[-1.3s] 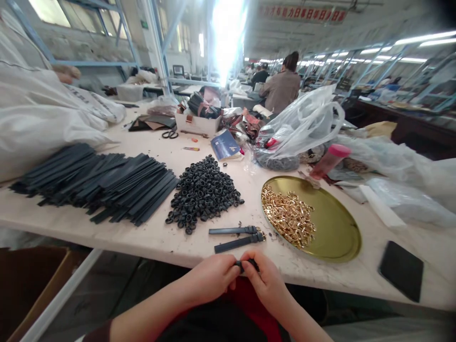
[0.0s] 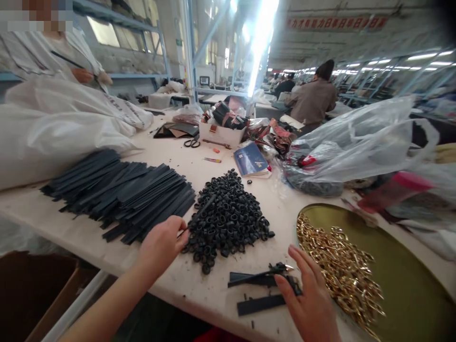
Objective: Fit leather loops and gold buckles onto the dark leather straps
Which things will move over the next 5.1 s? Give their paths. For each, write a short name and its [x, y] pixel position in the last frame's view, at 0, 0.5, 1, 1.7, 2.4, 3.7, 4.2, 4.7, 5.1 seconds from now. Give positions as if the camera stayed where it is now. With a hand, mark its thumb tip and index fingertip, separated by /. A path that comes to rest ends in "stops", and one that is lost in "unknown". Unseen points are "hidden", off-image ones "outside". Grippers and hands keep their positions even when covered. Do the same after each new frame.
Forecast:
dark leather strap: [196, 217] [230, 278] [241, 304] [272, 336] [265, 290] outside outside [264, 321] [269, 322]
small dark leather loop: hidden [271, 230] [272, 239] outside hidden hidden hidden hidden hidden
gold buckle: hidden hidden hidden hidden [318, 249] [288, 338] [275, 338] [267, 314] [266, 318]
left hand: [189, 234]/[188, 237] [221, 255]/[216, 259] [247, 276]/[242, 277] outside/[272, 335] [267, 291]/[264, 303] outside outside [274, 330]/outside [274, 330]/[268, 340]
right hand: [278, 277]/[286, 250] [255, 305]/[255, 318] [272, 241]/[275, 244] outside/[277, 330] [320, 251]/[319, 250] outside/[290, 326] [280, 337]/[276, 329] [282, 313]/[277, 331] [288, 312]/[281, 327]

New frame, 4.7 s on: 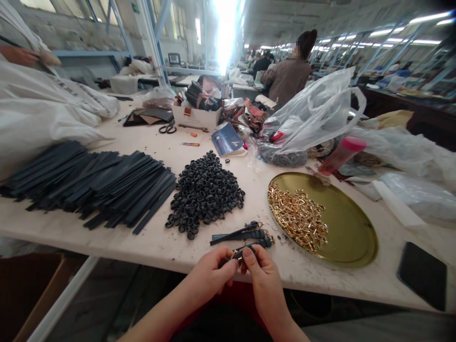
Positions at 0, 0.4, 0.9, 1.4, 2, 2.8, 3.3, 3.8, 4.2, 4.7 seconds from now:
dark leather strap: [234, 257] [237, 258] [234, 279] [224, 233] [226, 232] [229, 262] [223, 250] [230, 241] [237, 258] [240, 276]
gold buckle: [236, 253] [236, 256] [235, 268] hidden hidden [230, 252] [238, 253] [247, 254] [253, 255] [255, 264]
small dark leather loop: hidden hidden hidden [240, 204] [237, 224] [239, 257] [232, 250] [236, 241] hidden hidden
left hand: [240, 261]/[240, 270] [240, 261]/[237, 269] [246, 285]/[231, 289] [223, 232]/[222, 238] [226, 230]/[225, 239] [231, 267]/[235, 260] [228, 250]/[223, 249] [233, 245]/[230, 246] [240, 266]/[240, 259] [240, 286]/[246, 271]
right hand: [245, 249]/[244, 262] [250, 247]/[247, 259] [241, 276]/[244, 279] [243, 206]/[239, 207] [239, 220]/[240, 227] [241, 255]/[239, 251] [238, 241]/[231, 246] [238, 234]/[239, 242] [242, 251]/[241, 251] [247, 264]/[244, 267]

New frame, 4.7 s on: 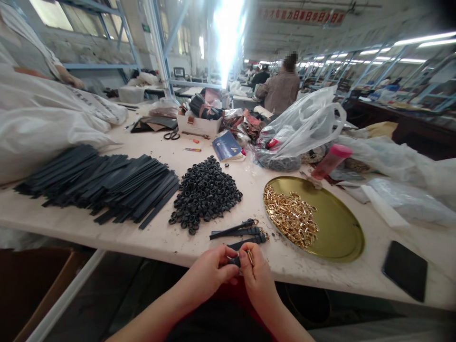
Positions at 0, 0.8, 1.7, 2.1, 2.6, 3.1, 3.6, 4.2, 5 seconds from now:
dark leather strap: [236, 261] [239, 252] [230, 219] stops
dark leather strap: hidden [157, 204] [158, 187] [219, 267] [205, 237] [206, 227] [233, 233] [239, 238] [228, 207]
gold buckle: [250, 256] [259, 254] [253, 217] stops
small dark leather loop: hidden hidden hidden hidden hidden [241, 200] [243, 228] hidden hidden
gold buckle: hidden hidden hidden hidden hidden hidden hidden [259, 223] [239, 216]
left hand: [235, 269]/[241, 258] [237, 257]/[236, 271] [161, 201]/[161, 203] [214, 254]/[223, 248] [217, 224]/[221, 221] [221, 219]/[226, 219] [235, 238]/[234, 252] [237, 239]/[236, 248] [236, 216]/[237, 221]
right hand: [242, 251]/[239, 255] [247, 247]/[242, 248] [249, 223]/[250, 216] [222, 260]/[225, 273] [240, 204]/[237, 203] [241, 201]/[243, 204] [244, 225]/[242, 226] [259, 227]/[257, 217] [240, 213]/[237, 217]

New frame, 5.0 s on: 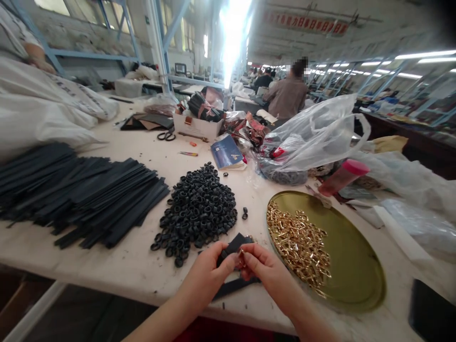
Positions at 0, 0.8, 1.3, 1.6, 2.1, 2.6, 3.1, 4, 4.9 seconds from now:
dark leather strap: [228, 253] [222, 313] [230, 321] [224, 315] [230, 280] [216, 254] [229, 289] [220, 314] [228, 288]
gold buckle: [240, 255] [237, 300] [227, 323] [223, 312] hidden hidden hidden [232, 305] hidden
small dark leather loop: [244, 217] [244, 217] [244, 217] [244, 217] [244, 217] [241, 217] [235, 282] [233, 316] hidden
left hand: [237, 255]/[237, 260] [231, 321]/[237, 332] [232, 338]/outside [231, 320]/[226, 332] [231, 283]/[231, 281] [221, 249]/[219, 259] [232, 294]/[229, 306] [228, 317]/[221, 314] [230, 297]/[233, 294]
right hand: [243, 252]/[237, 253] [243, 304]/[238, 288] [241, 315]/[235, 326] [235, 322]/[229, 318] [247, 245]/[239, 257] [241, 221]/[240, 220] [238, 290]/[232, 280] [234, 324]/[230, 319] [232, 287]/[230, 291]

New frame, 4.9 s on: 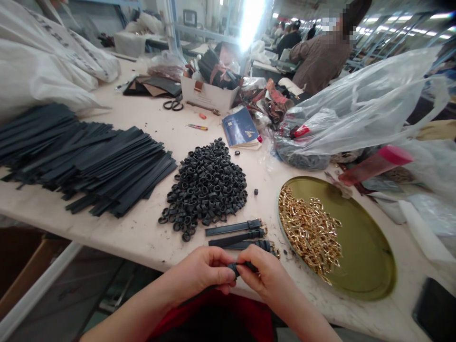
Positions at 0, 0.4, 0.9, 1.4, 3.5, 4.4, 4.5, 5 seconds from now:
dark leather strap: [235, 269] [240, 287] [249, 333] outside [229, 227] stops
dark leather strap: hidden hidden hidden hidden outside [230, 229] [230, 233] [246, 275]
small dark leather loop: [256, 192] [256, 192] [256, 192] [256, 192] [256, 192] [248, 214] [248, 222] [251, 271]
left hand: [239, 279]/[241, 275] [244, 307]/[258, 300] outside/[257, 341] outside outside/[212, 338] [231, 233]/[234, 244] [233, 238]/[233, 253] [245, 282]/[245, 266]
right hand: [239, 268]/[237, 271] [246, 290]/[243, 287] outside outside/[246, 333] [250, 300]/[244, 304] [252, 207]/[252, 216] [253, 219]/[251, 220] [249, 282]/[250, 249]

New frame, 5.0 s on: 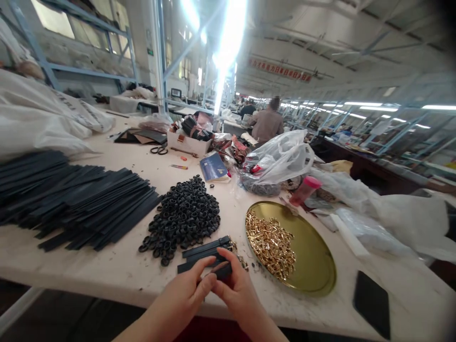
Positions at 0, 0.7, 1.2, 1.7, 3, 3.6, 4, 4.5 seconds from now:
dark leather strap: [215, 272] [219, 268] [217, 253] [217, 276] [209, 277] [204, 268] [202, 255] [195, 244]
gold buckle: hidden [255, 230] [229, 239] [217, 273] [209, 275] [207, 262] [201, 251] hidden
left hand: [213, 272]/[215, 268] [217, 267]/[215, 282] [219, 256]/[219, 265] [225, 284]/[221, 289] [208, 282]/[206, 295] [206, 270]/[203, 277] [207, 258]/[202, 259] [199, 242]/[199, 252]
right hand: [217, 275]/[218, 253] [259, 235]/[257, 236] [234, 237]/[235, 241] [223, 273]/[221, 275] [214, 276]/[212, 279] [212, 268]/[209, 267] [213, 248]/[208, 257] [218, 223]/[217, 227]

